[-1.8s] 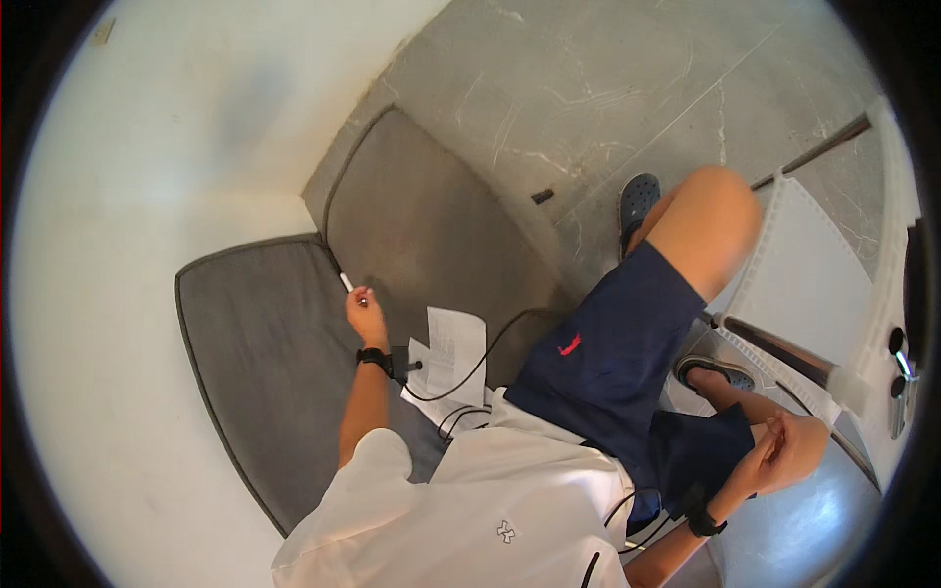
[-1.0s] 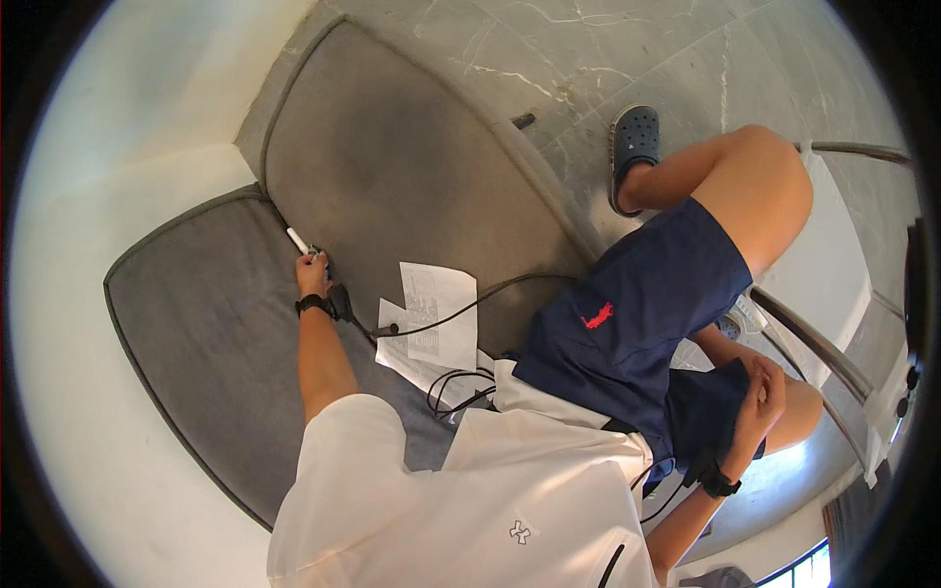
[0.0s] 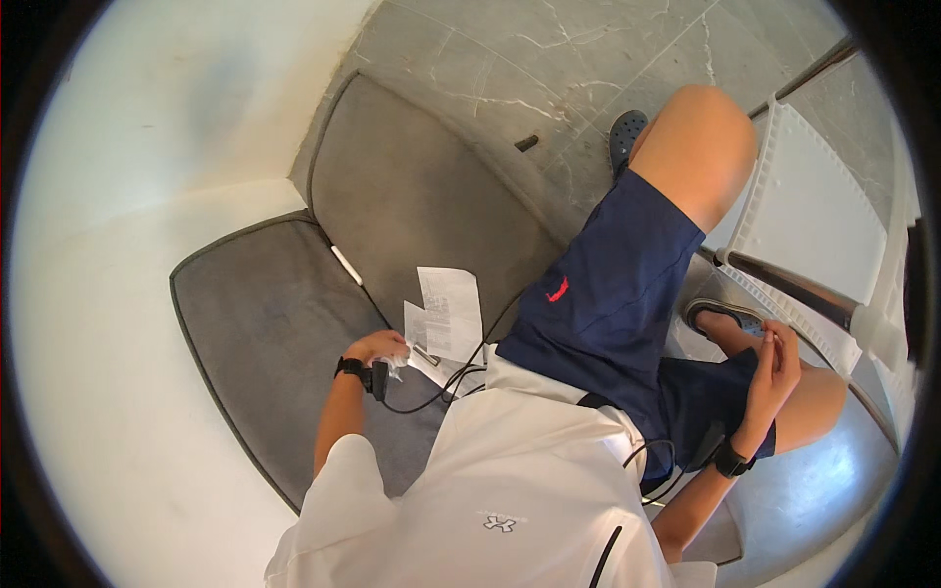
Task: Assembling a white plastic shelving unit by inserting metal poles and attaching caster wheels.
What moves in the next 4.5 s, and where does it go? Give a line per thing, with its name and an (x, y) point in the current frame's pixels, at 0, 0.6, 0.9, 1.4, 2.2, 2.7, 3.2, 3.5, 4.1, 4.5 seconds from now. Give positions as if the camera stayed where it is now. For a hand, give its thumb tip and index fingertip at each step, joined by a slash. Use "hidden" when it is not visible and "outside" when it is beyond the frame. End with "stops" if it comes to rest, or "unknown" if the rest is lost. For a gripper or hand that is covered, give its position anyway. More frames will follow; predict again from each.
short metal tube with black cap: (426, 356) hidden hidden hidden hidden hidden (451, 212) (643, 160) hidden hidden
white caster wheel: hidden hidden hidden hidden hidden hidden (469, 240) (676, 250) hidden hidden
white caster wheel: (397, 357) (427, 389) (429, 385) (430, 393) hidden hidden hidden (671, 192) hidden hidden
left hand: (407, 356)/(409, 347) (425, 376)/(424, 367) (433, 361)/(426, 362) (430, 364)/(433, 370) (478, 287)/(474, 282) (426, 306)/(415, 292) (493, 243)/(475, 235) (678, 280)/(670, 232) unknown
right hand: (772, 333)/(770, 324) (767, 334)/(765, 325) (769, 331)/(766, 321) (760, 333)/(756, 324) (728, 317)/(728, 310) (719, 315)/(720, 309) (726, 319)/(728, 305) (729, 350)/(735, 335) unknown

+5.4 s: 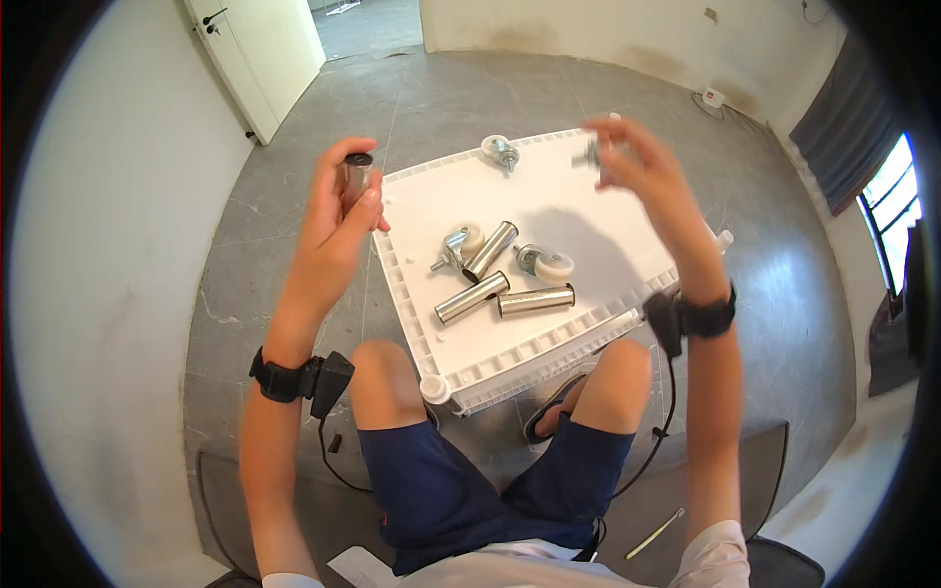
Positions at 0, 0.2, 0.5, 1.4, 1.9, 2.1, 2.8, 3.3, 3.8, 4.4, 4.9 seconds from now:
white plastic shelving unit: (541, 265) (541, 265) (541, 265) (541, 265) (513, 261) (520, 262) (518, 247) (518, 248) (510, 255) stops
short metal tube with black cap: (357, 176) (371, 215) (446, 418) (449, 413) (428, 397) (417, 385) (374, 378) (366, 379) (528, 428) (528, 444) (516, 440)
white caster wheel: (594, 154) (580, 111) (561, 379) (647, 413) (666, 407) (677, 397) (633, 389) (632, 391) (590, 421) (579, 436) (575, 438)
left hand: (376, 198)/(370, 147) (391, 249)/(392, 202) (473, 452)/(462, 400) (464, 397)/(448, 392) (439, 384)/(428, 374) (414, 380)/(404, 370) (390, 370)/(375, 362) (384, 376)/(363, 364) (536, 445)/(541, 420) (534, 454)/(545, 425) (523, 449)/(524, 420)
right hand: (597, 130)/(578, 115) (587, 116)/(563, 112) (546, 418)/(560, 363) (643, 415)/(656, 390) (668, 409)/(678, 387) (667, 397)/(675, 376) (619, 398)/(628, 373) (624, 398)/(627, 375) (577, 442)/(581, 412) (564, 454)/(568, 426) (559, 452)/(567, 427)

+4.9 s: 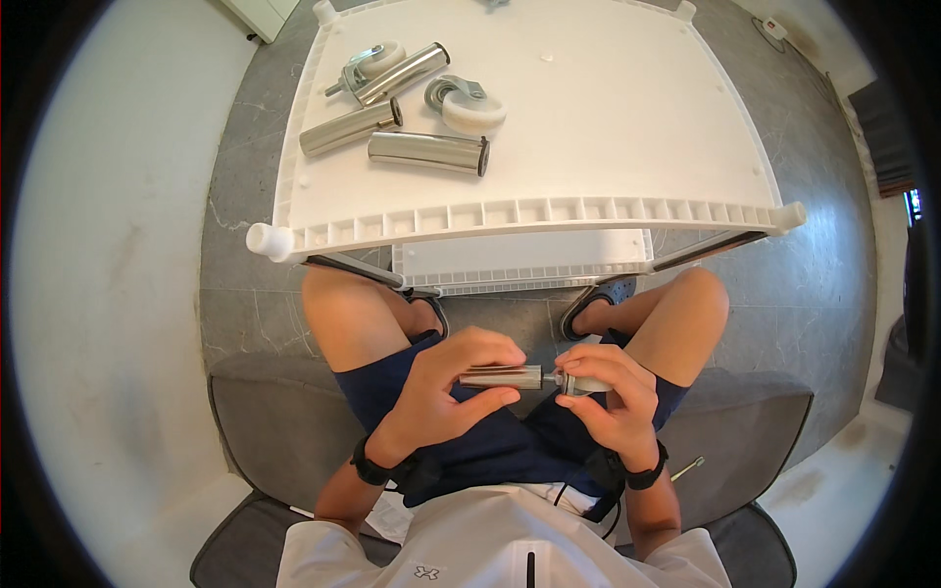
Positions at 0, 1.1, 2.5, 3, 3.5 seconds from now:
left hand: (511, 389)/(515, 352) (487, 378)/(489, 343) (493, 382)/(492, 347) (492, 383)/(495, 347) (488, 372)/(495, 335)

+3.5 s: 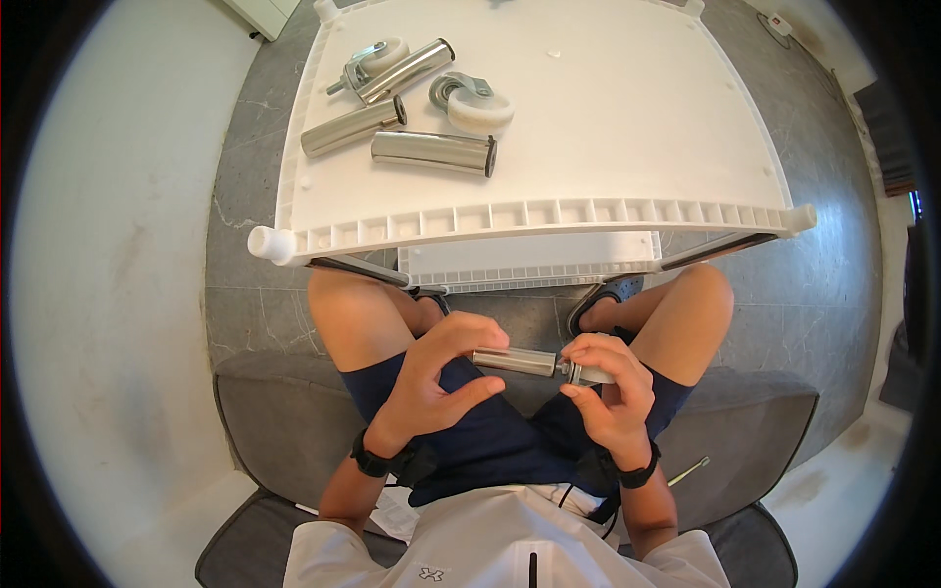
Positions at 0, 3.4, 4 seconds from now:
short metal tube with black cap: (515, 360) (514, 293) (524, 276)
white caster wheel: (587, 373) (575, 302) (572, 282)
left hand: (494, 374)/(501, 337) (490, 286)/(498, 275) (493, 256)/(504, 255)
right hand: (561, 383)/(576, 357) (572, 287)/(579, 258) (555, 287)/(559, 254)

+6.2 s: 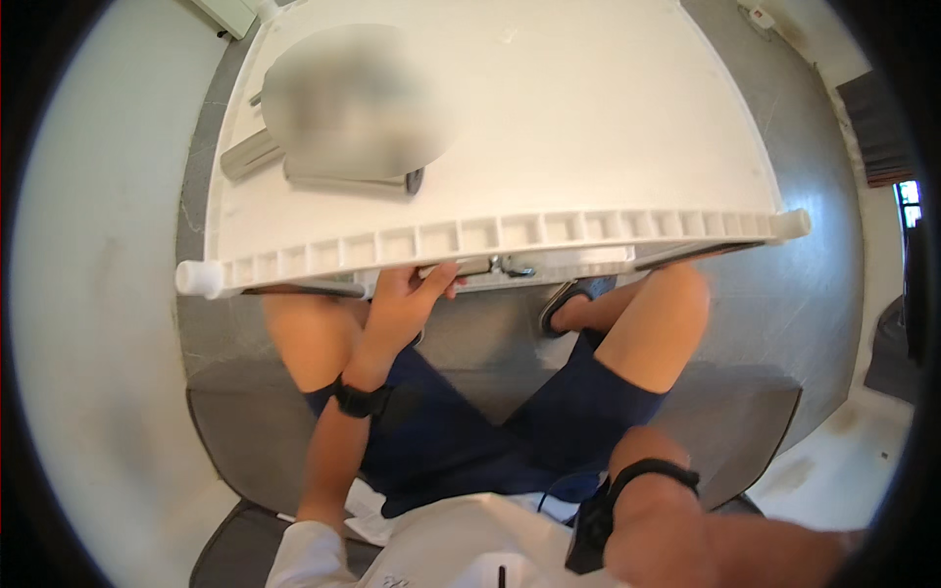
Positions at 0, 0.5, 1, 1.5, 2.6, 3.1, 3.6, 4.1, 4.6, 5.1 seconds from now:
short metal tube with black cap: (460, 269) (464, 298) (461, 296) (452, 288) (462, 287) (468, 281) (470, 287) (468, 295) (467, 294) (472, 277)
white caster wheel: (516, 266) (512, 295) (512, 295) (512, 286) (519, 285) (526, 281) (518, 286) (518, 293) (516, 290) (529, 275)
left hand: (446, 275)/(453, 271) (438, 279)/(445, 274) (444, 286)/(448, 280) (443, 283)/(452, 278) (452, 283)/(461, 274) (456, 284)/(463, 275) (454, 288)/(457, 286) (457, 283)/(459, 283) (453, 289)/(456, 287) (464, 281)/(468, 271)
right hand: (822, 526)/(816, 503) (846, 455)/(842, 425) (840, 455)/(839, 429) (809, 460)/(808, 435) (717, 455)/(719, 431) (667, 437)/(668, 415) (710, 384)/(713, 364) (689, 363)/(687, 346) (675, 363)/(672, 346) (474, 528)/(468, 516)

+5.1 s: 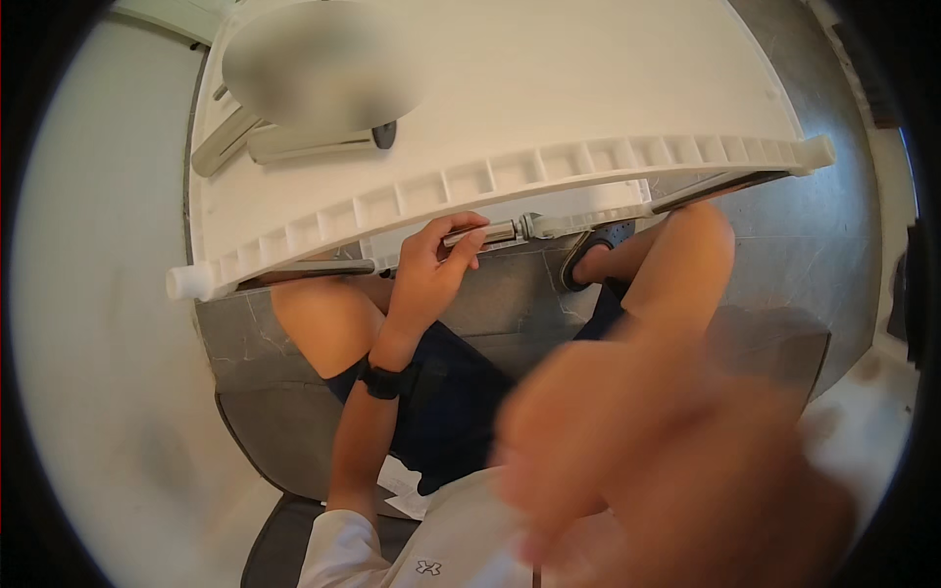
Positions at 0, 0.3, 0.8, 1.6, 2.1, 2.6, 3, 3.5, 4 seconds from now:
short metal tube with black cap: (485, 235) (470, 245) (483, 242) (467, 232) (467, 251) (467, 247) (456, 253) (469, 250) (454, 235)
white caster wheel: (544, 226) (526, 235) (534, 232) (526, 224) (523, 246) (530, 244) (520, 248) (527, 241) (513, 225)
left hand: (478, 241)/(481, 230) (467, 240)/(473, 232) (483, 239)/(486, 232) (448, 233)/(456, 227) (450, 236)/(459, 236) (456, 235)/(472, 237) (453, 241)/(468, 241) (453, 234)/(469, 233) (440, 223)/(457, 225)
right hand: (501, 509)/(492, 497) outside outside (508, 242)/(512, 229) (525, 263)/(533, 232) unknown

